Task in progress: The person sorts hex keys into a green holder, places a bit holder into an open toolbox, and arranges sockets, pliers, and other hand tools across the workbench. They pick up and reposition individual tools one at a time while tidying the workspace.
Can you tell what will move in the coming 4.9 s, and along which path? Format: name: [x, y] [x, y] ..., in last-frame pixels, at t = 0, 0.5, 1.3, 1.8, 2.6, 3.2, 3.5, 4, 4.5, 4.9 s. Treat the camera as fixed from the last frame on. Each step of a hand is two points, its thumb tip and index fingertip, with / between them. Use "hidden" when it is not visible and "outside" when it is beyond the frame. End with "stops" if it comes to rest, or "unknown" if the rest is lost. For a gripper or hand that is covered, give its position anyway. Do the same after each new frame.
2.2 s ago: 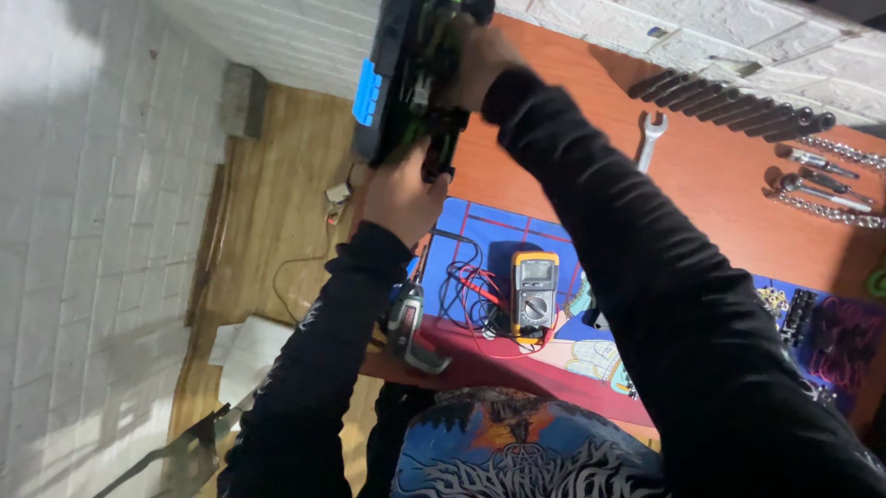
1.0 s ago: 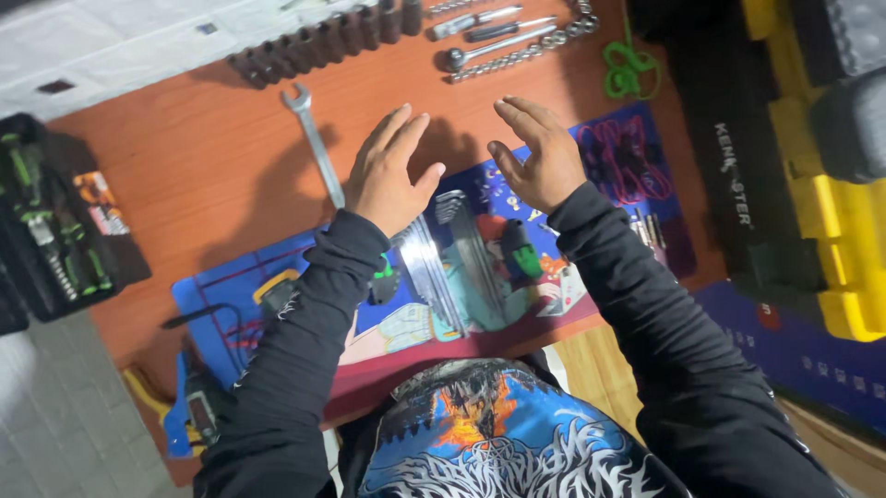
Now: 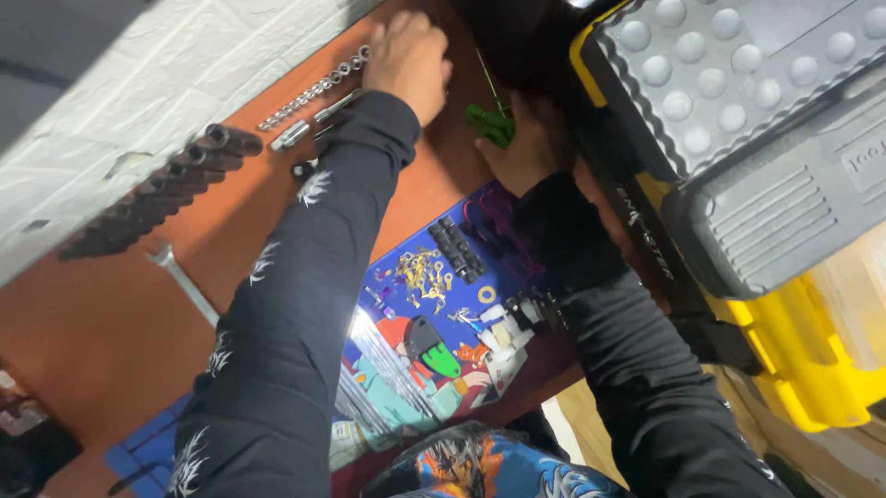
green coiled-cord circuit tester: [490, 122] [488, 120] [432, 165] [258, 287] [178, 330] [95, 369] [104, 370] [132, 379] stops
small red and blue spool: hidden hidden [362, 160] hidden hidden hidden hidden [217, 322] [210, 317] [101, 322]
left hand: [442, 70]/[436, 58] [430, 25]/[422, 20] [314, 240]/[302, 241] [119, 446]/[118, 455] outside outside outside outside outside outside
right hand: [483, 143]/[516, 87] [486, 131]/[505, 98] [389, 225]/[401, 204] [175, 401]/[182, 380] [22, 490]/[35, 470] outside outside [84, 465]/[67, 444] [51, 492]/[3, 487] outside

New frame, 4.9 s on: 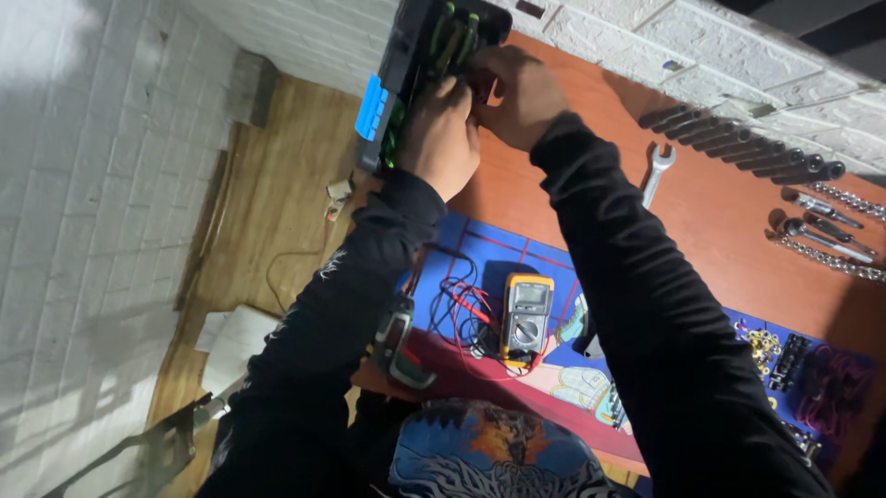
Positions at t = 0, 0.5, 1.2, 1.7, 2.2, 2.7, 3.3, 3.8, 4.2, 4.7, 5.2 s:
small red and blue spool: [480, 86] [475, 93] [463, 46] [461, 44] [468, 41] [454, 50] [454, 50] [454, 50] hidden hidden hidden
black toolbox with blue handle and latches: [426, 83] [426, 83] [426, 83] [426, 83] [426, 83] [426, 83] [426, 83] [575, 155] [563, 133] [529, 109] [518, 89]
left hand: [468, 121]/[466, 87] [463, 134]/[458, 99] [476, 100]/[449, 48] [488, 107]/[445, 55] [484, 113]/[449, 68] [483, 167]/[482, 161] [538, 190]/[541, 171] [537, 189]/[557, 148] [551, 205]/[578, 165] [518, 179]/[529, 119] [508, 172]/[511, 101]
right hand: [470, 106]/[469, 71] [469, 102]/[466, 73] [459, 40]/[448, 16] [455, 41]/[455, 4] [459, 36]/[457, 9] [496, 140]/[512, 141] [569, 205]/[579, 157] [564, 187]/[589, 140] [554, 185]/[577, 141] [550, 160]/[568, 116] [540, 92]/[563, 53]

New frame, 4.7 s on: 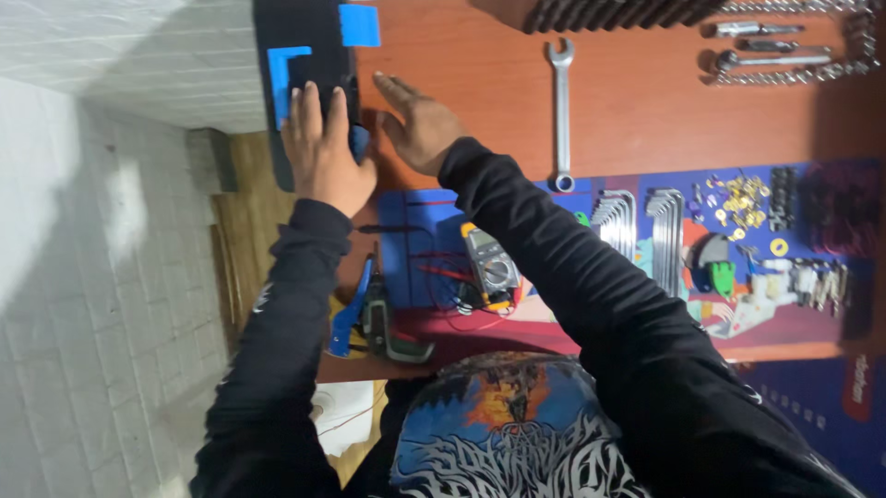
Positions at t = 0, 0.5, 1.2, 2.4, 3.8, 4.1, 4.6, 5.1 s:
black toolbox with blue handle and latches: [310, 86] [327, 89] [329, 98] [307, 94] stops
left hand: [366, 151]/[338, 92] [354, 149]/[313, 84] [339, 136]/[298, 78] [428, 158]/[396, 113] [594, 341]/[593, 302] [597, 341]/[597, 303] [592, 340]/[590, 301] [591, 317]/[590, 290]
right hand: [385, 120]/[382, 72] [343, 62]/[348, 15] [316, 74]/[331, 12] [452, 145]/[461, 93] [607, 329]/[625, 287] [604, 326]/[623, 284] stops

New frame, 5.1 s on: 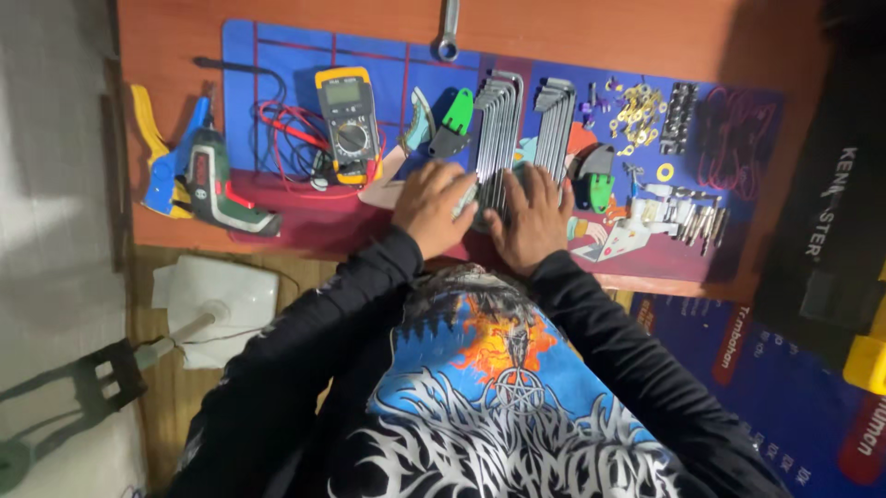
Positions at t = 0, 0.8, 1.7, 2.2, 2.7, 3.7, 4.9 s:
green and black hex key holder: [453, 123] [451, 99] [446, 102] [460, 130] [468, 150] [482, 155] [484, 88]
largest long silver hex key: [514, 141] [508, 137] [508, 104] [524, 76] [546, 39] [541, 44] [483, 94]
left hand: [473, 208]/[475, 176] [447, 136]/[450, 89] [437, 117]/[435, 95] [452, 142]/[456, 122] [466, 160]/[467, 145] [466, 160]/[482, 135] [476, 97]/[479, 84]
right hand: [487, 212]/[509, 169] [512, 62]/[512, 50] [515, 31]/[498, 25] unknown

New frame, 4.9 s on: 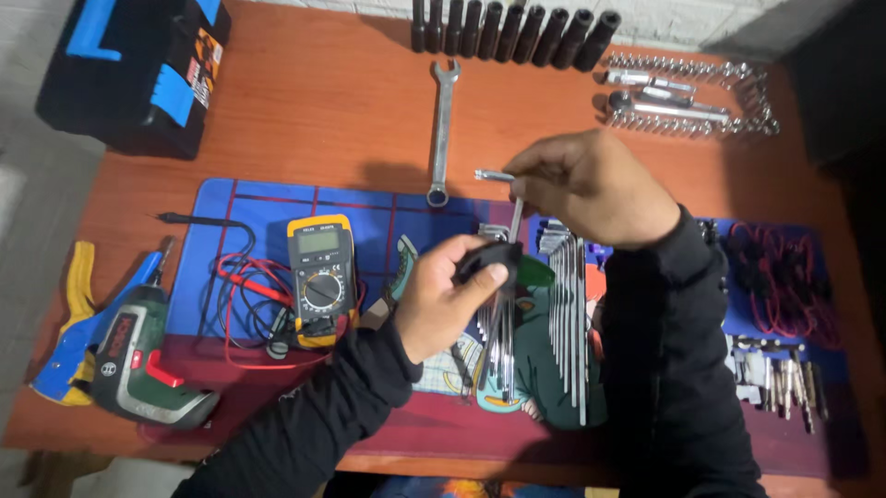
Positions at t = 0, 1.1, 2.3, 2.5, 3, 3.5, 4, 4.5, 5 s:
green and black hex key holder: [504, 266] [461, 246] [494, 273] [495, 278] [500, 292] [499, 274] [484, 260] [463, 240] [469, 256]
largest long silver hex key: [507, 270] [462, 254] [497, 273] [499, 276] [509, 289] [504, 270] [484, 262] [463, 251] [464, 264]
long silver hex key: [511, 318] [518, 314] [589, 158] [594, 160] [595, 173] [518, 222] [471, 265] [452, 262] [452, 274]
long silver hex key: [504, 320] [504, 320] [504, 320] [504, 320] [504, 320] [504, 320] [504, 320] [504, 320] [510, 283]
left hand: [501, 272]/[501, 260] [453, 239]/[457, 236] [496, 273]/[497, 265] [493, 280]/[500, 255] [502, 288]/[511, 272] [497, 271]/[500, 252] [478, 257]/[485, 233] [455, 230]/[460, 209] [461, 238]/[469, 229]
right hand: [520, 190]/[510, 183] [512, 239]/[509, 232] [699, 103]/[676, 98] [698, 96]/[677, 88] [674, 83]/[667, 75] [550, 152]/[537, 146] [551, 144]/[520, 153] [507, 230]/[500, 223] [508, 219]/[505, 216]

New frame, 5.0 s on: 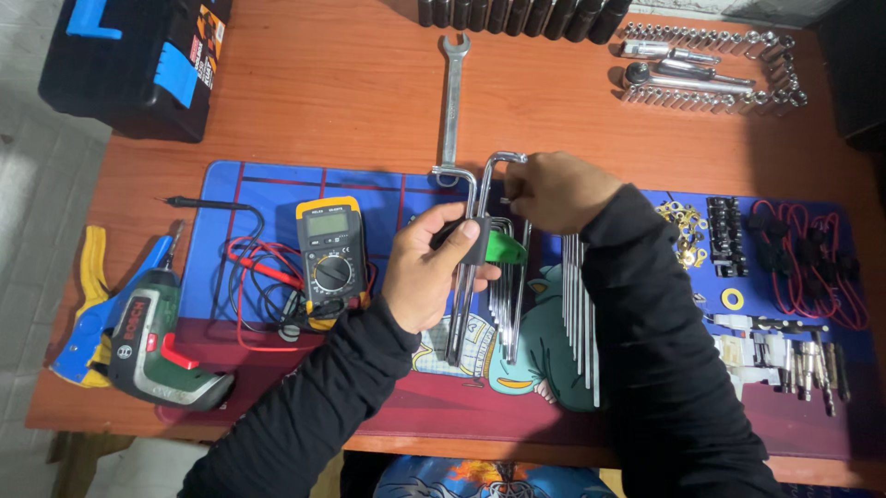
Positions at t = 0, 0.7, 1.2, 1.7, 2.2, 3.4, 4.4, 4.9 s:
green and black hex key holder: [479, 243] [490, 250] [508, 275] [515, 283] [502, 265] [505, 260] [506, 260] [499, 255]
largest long silver hex key: [473, 252] [487, 260] [512, 281] [518, 283] [504, 270] [505, 270] [507, 256] [494, 258]
long silver hex key: [461, 263] [473, 268] [498, 285] [502, 287] [487, 273] [488, 274] [478, 297] [473, 297]
long silver hex key: [521, 274] [626, 163] [615, 173] [599, 175] [508, 258] [505, 298] [511, 310] [492, 308]
left hand: [470, 226]/[478, 215] [489, 255]/[493, 226] [514, 285]/[522, 253] [521, 287]/[527, 266] [506, 266]/[505, 227] [510, 261]/[492, 211] [504, 257]/[483, 199] [494, 250]/[460, 178]
right hand: [518, 204]/[515, 201] [735, 65]/[719, 47] [668, 79]/[648, 86] [587, 81]/[583, 88] [522, 167]/[509, 180] [535, 191]/[512, 186] [536, 189]/[526, 178] [511, 182]/[483, 150]

